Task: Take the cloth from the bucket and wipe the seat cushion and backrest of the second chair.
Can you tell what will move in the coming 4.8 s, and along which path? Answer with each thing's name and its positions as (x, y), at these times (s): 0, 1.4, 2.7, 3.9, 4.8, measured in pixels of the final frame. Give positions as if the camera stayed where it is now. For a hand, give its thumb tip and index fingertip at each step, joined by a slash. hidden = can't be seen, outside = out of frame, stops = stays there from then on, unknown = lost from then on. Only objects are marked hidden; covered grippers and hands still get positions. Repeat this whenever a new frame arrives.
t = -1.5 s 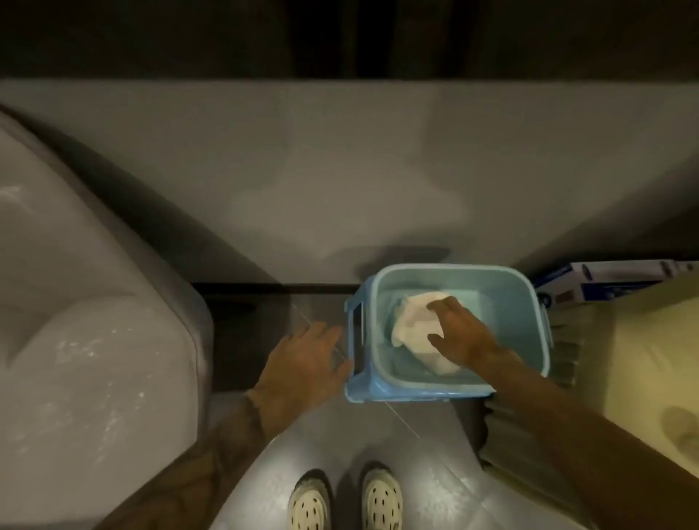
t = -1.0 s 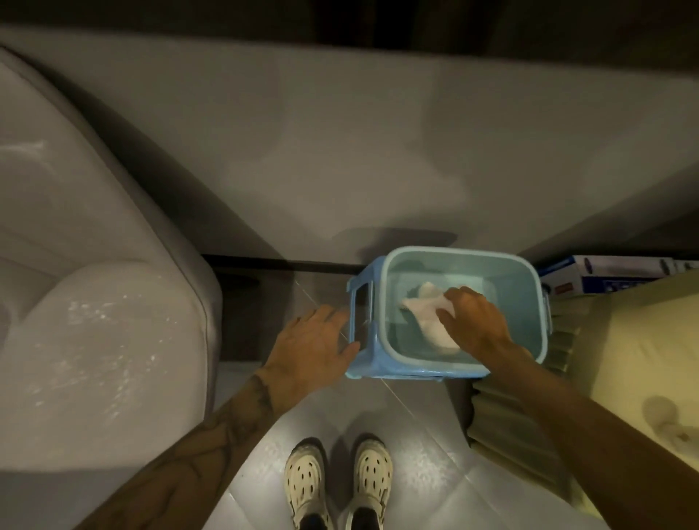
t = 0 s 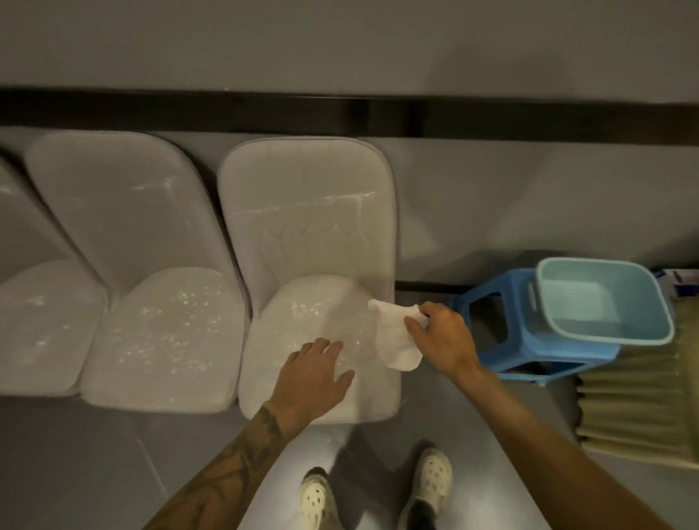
white cloth: (398, 333) (354, 320) (353, 316) (345, 318) (331, 312)
left hand: (353, 364)/(340, 335) (281, 333)/(280, 313) (275, 332)/(280, 316) stops
right hand: (409, 317)/(416, 312) (353, 325)/(360, 310) (345, 319)/(359, 304) (342, 320)/(348, 311) (330, 312)/(336, 308)

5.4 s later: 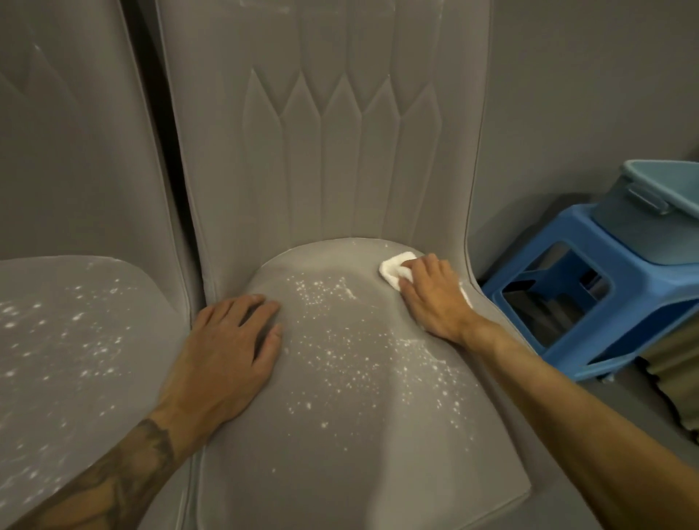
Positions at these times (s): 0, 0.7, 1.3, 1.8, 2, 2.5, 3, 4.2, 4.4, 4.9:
white cloth: (406, 274) (455, 303) (439, 341) (470, 356) (494, 329) (450, 379) (439, 392) (376, 323) (388, 309) (388, 280)
right hand: (403, 278)/(405, 268) (454, 300)/(454, 294) (443, 351)/(435, 335) (477, 366)/(463, 349) (495, 330)/(495, 322) (452, 397)/(447, 379) (445, 409)/(436, 390) (374, 330)/(378, 321) (390, 310)/(393, 305) (390, 278)/(396, 269)

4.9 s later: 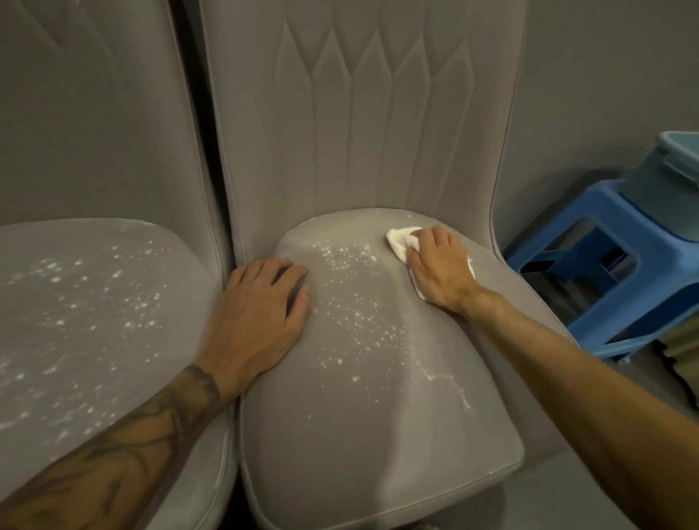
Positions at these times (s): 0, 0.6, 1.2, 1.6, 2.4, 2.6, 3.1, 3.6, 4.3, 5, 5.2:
white cloth: (413, 249) (350, 252) (340, 258) (315, 260) (270, 298) (290, 287) (324, 270) (360, 275) (369, 305) (377, 327) (419, 304)
left hand: (301, 289)/(300, 274) (299, 289)/(298, 274) (296, 289)/(299, 274) (291, 289)/(290, 280) (236, 319)/(226, 296) (236, 319)/(224, 296) stops
right hand: (415, 247)/(420, 239) (349, 255)/(353, 247) (344, 257)/(347, 256) (320, 261)/(324, 262) (276, 304)/(279, 299) (292, 285)/(290, 277) (325, 270)/(331, 263) (361, 280)/(366, 271) (375, 306)/(381, 304) (385, 340)/(380, 328) (424, 309)/(421, 301)

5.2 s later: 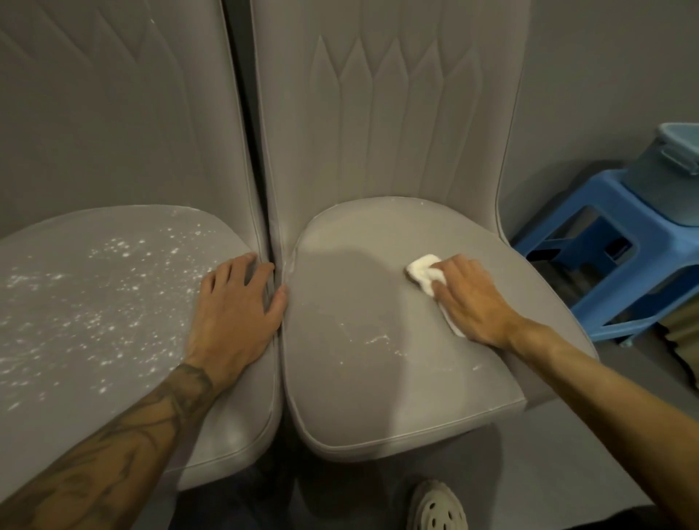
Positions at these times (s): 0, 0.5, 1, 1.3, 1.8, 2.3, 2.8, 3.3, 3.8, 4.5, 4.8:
white cloth: (431, 278) (452, 281) (459, 288) (458, 299) (468, 313) (457, 330) (438, 342) (400, 319) (357, 297) (299, 274) (311, 284)
right hand: (436, 281)/(433, 276) (455, 282)/(455, 275) (458, 290)/(460, 287) (460, 302)/(457, 293) (472, 316)/(472, 315) (457, 339)/(458, 336) (438, 356)/(439, 350) (407, 329)/(409, 323) (361, 301)/(361, 294) (300, 271)/(303, 264) (314, 276)/(312, 272)

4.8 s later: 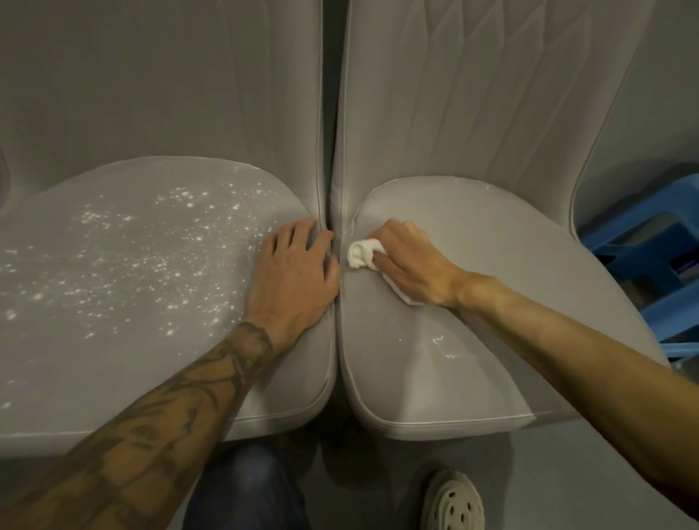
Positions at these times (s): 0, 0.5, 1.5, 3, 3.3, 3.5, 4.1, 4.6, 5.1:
white cloth: (370, 257) (434, 280) (388, 283) (382, 366) (490, 347) (368, 372) (356, 325) (351, 246) (364, 375)
left hand: (332, 256)/(325, 231) (343, 255)/(326, 230) (334, 337)/(319, 307) (319, 337)/(312, 319) (319, 336)/(312, 317) (326, 344)/(309, 320) (322, 342)/(312, 321) (313, 346)/(311, 321) (322, 361)/(307, 326)
right hand: (375, 249)/(372, 245) (439, 278)/(436, 270) (392, 279)/(395, 268) (387, 378)/(385, 357) (491, 351)/(495, 349) (370, 378)/(368, 361) (360, 326)/(364, 320) (353, 244)/(361, 237) (359, 399)/(353, 380)

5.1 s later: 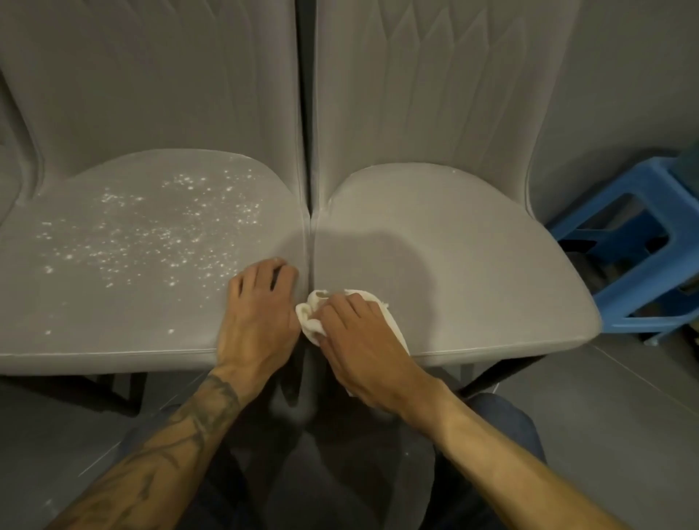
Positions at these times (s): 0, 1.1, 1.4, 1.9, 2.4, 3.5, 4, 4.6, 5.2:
white cloth: (328, 315) (460, 320) (420, 310) (510, 299) (508, 225) (447, 167) (399, 165) (388, 164) (354, 186)
left hand: (297, 310)/(285, 282) (318, 297)/(303, 285) (343, 303)/(330, 291) (341, 303)/(327, 290) (350, 261)/(335, 259) (333, 229)/(324, 229) (331, 229)/(322, 230) (329, 231)/(323, 228) (328, 230)/(323, 223)
right hand: (322, 331)/(319, 321) (455, 332)/(454, 327) (415, 325)/(414, 317) (513, 309)/(517, 316) (514, 218)/(519, 218) (443, 169)/(444, 167) (394, 169)/(390, 163) (388, 170)/(386, 172) (348, 192)/(347, 194)

